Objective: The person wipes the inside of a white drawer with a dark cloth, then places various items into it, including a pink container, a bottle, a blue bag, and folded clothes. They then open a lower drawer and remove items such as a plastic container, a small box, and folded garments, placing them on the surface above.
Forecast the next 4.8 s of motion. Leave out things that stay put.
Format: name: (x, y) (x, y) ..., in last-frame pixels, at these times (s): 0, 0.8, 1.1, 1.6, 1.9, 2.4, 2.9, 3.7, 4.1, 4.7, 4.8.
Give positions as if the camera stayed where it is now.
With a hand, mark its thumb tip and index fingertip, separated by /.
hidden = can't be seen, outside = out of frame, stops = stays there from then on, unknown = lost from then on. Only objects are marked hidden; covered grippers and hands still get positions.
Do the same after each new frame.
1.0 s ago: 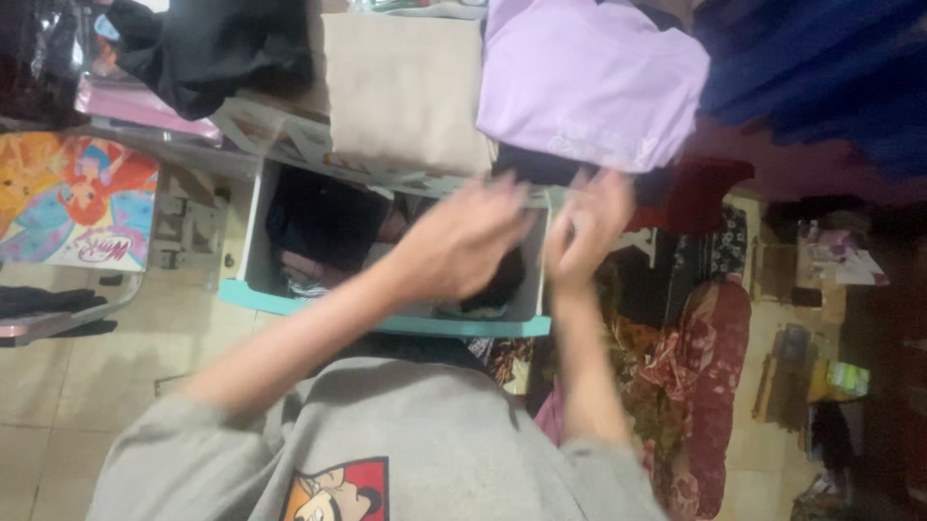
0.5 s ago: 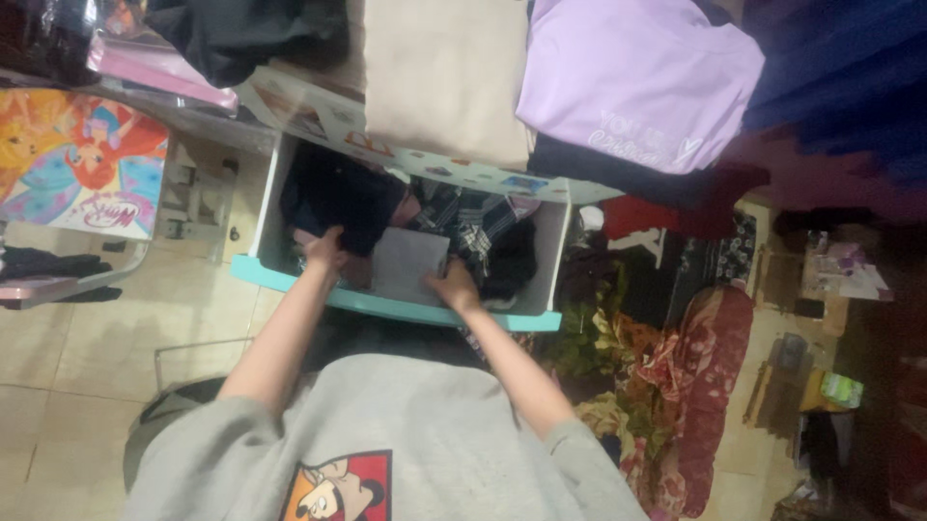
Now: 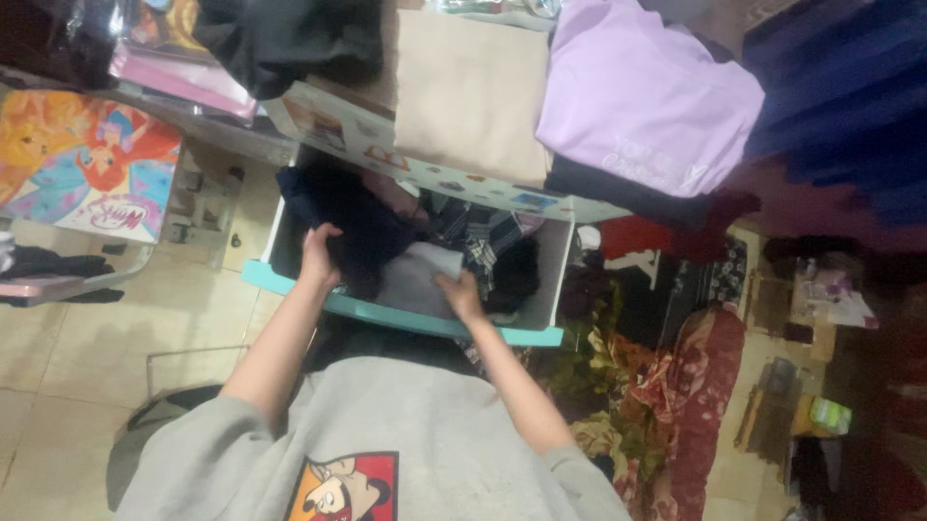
light blue-grey folded cloth: (420, 278) (400, 237) (408, 243) (453, 259) (456, 211) (523, 139) (436, 104) (327, 202) (472, 139) (492, 63) (481, 68)
navy folded T-shirt: (345, 224) (314, 226) (326, 214) (353, 191) (372, 174) (338, 156) (387, 279) (346, 233) (326, 209) (351, 217) (354, 218)
left hand: (334, 229)/(331, 223) (335, 246)/(370, 245) (340, 243)/(380, 239) (390, 235)/(426, 244) (368, 189)/(414, 191) (287, 160)/(356, 177) (321, 192)/(372, 193) (364, 258)/(346, 204) (285, 199)/(339, 190) (268, 203)/(322, 195) (264, 201)/(325, 197)
right hand: (436, 275)/(436, 271) (431, 199)/(444, 168) (434, 195)/(443, 178) (489, 279)/(495, 269) (494, 252)/(510, 229) (639, 153)/(677, 98) (468, 213)/(488, 176) (342, 312)/(300, 217) (573, 134)/(555, 113) (583, 65)/(621, 24) (532, 60)/(558, 0)

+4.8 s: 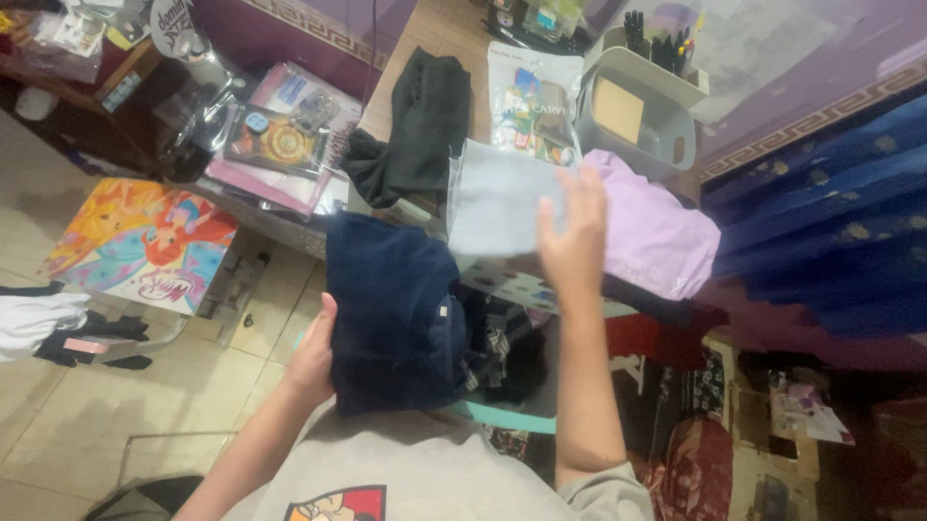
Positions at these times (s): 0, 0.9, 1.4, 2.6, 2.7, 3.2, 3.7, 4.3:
navy folded T-shirt: (397, 314) (491, 319) (680, 257) (663, 252) stops
navy and white plaid shirt: (492, 344) (492, 344) (492, 344) (485, 345) (480, 343) (474, 342) (518, 385) (586, 417)
left hand: (327, 297)/(370, 294) (438, 309)/(450, 286) (433, 285)/(444, 259) (394, 370)/(391, 329) (395, 369)/(393, 328) (398, 374)/(395, 338) (459, 364)/(472, 372) (492, 401)/(492, 382)
right hand: (546, 205)/(566, 168) (509, 335)/(522, 302) (716, 251)/(720, 218) (507, 362)/(516, 355) (498, 355)/(508, 348) (493, 327)/(491, 333) (537, 414)/(526, 404) (624, 507)/(638, 438)

